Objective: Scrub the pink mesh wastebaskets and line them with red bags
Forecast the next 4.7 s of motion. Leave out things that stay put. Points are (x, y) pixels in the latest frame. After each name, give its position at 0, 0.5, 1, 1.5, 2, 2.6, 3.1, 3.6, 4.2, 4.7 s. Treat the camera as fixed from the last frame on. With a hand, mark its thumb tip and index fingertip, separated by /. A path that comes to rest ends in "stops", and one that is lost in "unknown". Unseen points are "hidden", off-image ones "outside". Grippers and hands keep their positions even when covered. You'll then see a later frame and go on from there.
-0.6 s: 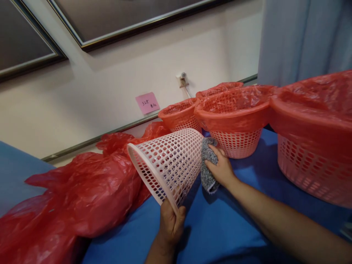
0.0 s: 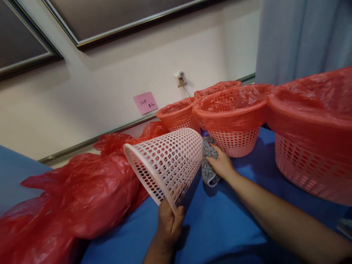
pale pink mesh wastebasket: (165, 165) (171, 160) (165, 160) (173, 166) (168, 166) (171, 166) (167, 165) (162, 163) stops
grey scrubbing cloth: (209, 160) (201, 164) (191, 176) (182, 198) (202, 174) (187, 181) (204, 158) (203, 157) (195, 166) (182, 190)
left hand: (181, 206)/(183, 185) (186, 202)/(188, 184) (170, 185)/(175, 174) (182, 207)/(182, 193) (174, 213)/(176, 192) (179, 214)/(181, 196) unknown
right hand: (207, 157)/(206, 144) (203, 170)/(197, 153) (197, 187)/(187, 170) (190, 214)/(176, 202) (201, 176)/(199, 159) (192, 191)/(184, 171) (204, 157)/(202, 144) (203, 159)/(200, 145) (199, 171)/(193, 155) (196, 208)/(180, 195)

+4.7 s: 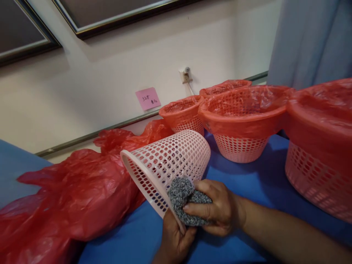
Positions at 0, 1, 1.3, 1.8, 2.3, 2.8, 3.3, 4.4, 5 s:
grey scrubbing cloth: (186, 201) (184, 203) (213, 163) (200, 175) (188, 197) (202, 167) (213, 162) (194, 182) (211, 164)
left hand: (194, 225)/(191, 199) (180, 220)/(180, 193) (187, 223)/(184, 196) (190, 226)/(186, 198) (195, 227)/(190, 198) (199, 225)/(195, 197) (188, 216)/(186, 192) (194, 216)/(193, 193) (180, 212)/(180, 197)
right hand: (201, 220)/(185, 208) (202, 219)/(185, 207) (211, 159)/(209, 145) (204, 182)/(197, 163) (205, 214)/(189, 200) (208, 181)/(199, 162) (211, 159)/(209, 145) (204, 194)/(192, 176) (210, 163)/(206, 148)

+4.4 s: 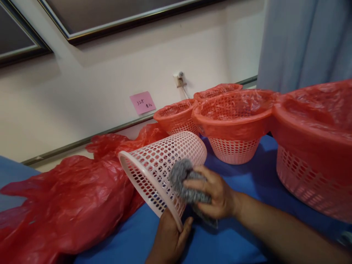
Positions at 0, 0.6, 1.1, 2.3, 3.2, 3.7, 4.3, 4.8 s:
grey scrubbing cloth: (188, 186) (205, 167) (180, 199) (199, 193) (171, 218) (172, 216) (173, 204) (194, 171)
left hand: (189, 221)/(188, 198) (175, 218)/(174, 203) (175, 225)/(178, 209) unknown
right hand: (198, 198)/(186, 181) (204, 167)/(200, 152) (195, 211)/(179, 197) (202, 196)/(196, 176) (184, 232)/(166, 214) (185, 228)/(168, 211) (185, 216)/(169, 198) (197, 175)/(191, 158)

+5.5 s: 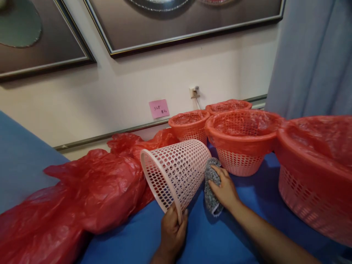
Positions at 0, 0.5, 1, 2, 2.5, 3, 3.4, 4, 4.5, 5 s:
pale pink mesh wastebasket: (175, 175) (176, 176) (179, 175) (179, 178) (182, 177) (180, 177) (179, 179) (183, 182) (183, 181) (179, 183)
grey scrubbing cloth: (213, 185) (215, 175) (196, 184) (219, 180) (199, 196) (204, 189) (220, 174) (209, 194) (195, 207) (195, 204)
left hand: (186, 212)/(190, 202) (187, 216)/(191, 205) (188, 218)/(193, 209) (191, 219)/(196, 207) (192, 223)/(197, 210) (193, 223)/(198, 210) (193, 221)/(198, 214) (194, 221)/(196, 205) (191, 229)/(197, 214) (190, 230)/(195, 215)
right hand: (211, 181)/(209, 167) (214, 173)/(212, 160) (204, 194)/(196, 176) (218, 182)/(215, 167) (207, 208)/(198, 188) (209, 198)/(201, 178) (218, 170)/(215, 157) (218, 202)/(208, 183) (204, 218)/(194, 195) (204, 217)/(193, 194)

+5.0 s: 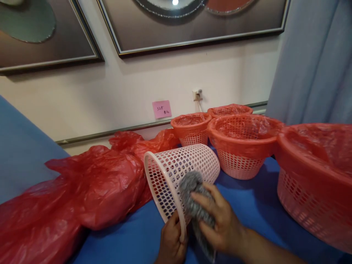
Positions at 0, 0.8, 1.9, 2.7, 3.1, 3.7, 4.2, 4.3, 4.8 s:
grey scrubbing cloth: (196, 202) (199, 202) (193, 208) (193, 205) (215, 175) (211, 179) (192, 208) (197, 193) (191, 203)
left hand: (189, 229)/(195, 214) (189, 228)/(193, 213) (187, 226)/(193, 216) (194, 219)/(192, 199) (186, 220)/(189, 202) (187, 222)/(190, 205) (188, 225)/(193, 210) stops
right hand: (205, 215)/(195, 192) (207, 217)/(198, 201) (200, 218)/(190, 201) (205, 219)/(192, 208) (215, 171)/(213, 160) (211, 177)/(209, 166) (202, 221)/(191, 208) (204, 201)/(198, 186) (201, 217)/(191, 203)

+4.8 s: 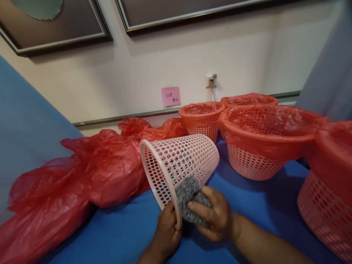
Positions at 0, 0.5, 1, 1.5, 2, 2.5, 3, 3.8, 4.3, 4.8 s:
pale pink mesh wastebasket: (179, 171) (178, 177) (181, 171) (177, 168) (179, 174) (179, 170) (177, 174) (176, 174) (180, 174) (184, 176)
grey scrubbing cloth: (191, 199) (211, 171) (204, 186) (197, 195) (223, 168) (201, 192) (212, 176) (206, 184) (198, 205) (217, 178)
left hand: (186, 217)/(192, 202) (185, 220)/(194, 209) (196, 217)/(199, 194) (193, 221)/(198, 204) (190, 220)/(195, 203) (191, 223)/(198, 204) (190, 220)/(197, 203) (191, 223)/(200, 206) (195, 226)/(200, 212) (190, 215)/(193, 196)
right hand: (201, 215)/(190, 200) (215, 185)/(212, 168) (210, 196)/(204, 177) (207, 209)/(199, 190) (223, 161)/(225, 152) (210, 205)/(203, 186) (215, 184)/(210, 165) (212, 197)/(206, 178) (207, 228)/(196, 212) (218, 180)/(216, 163)

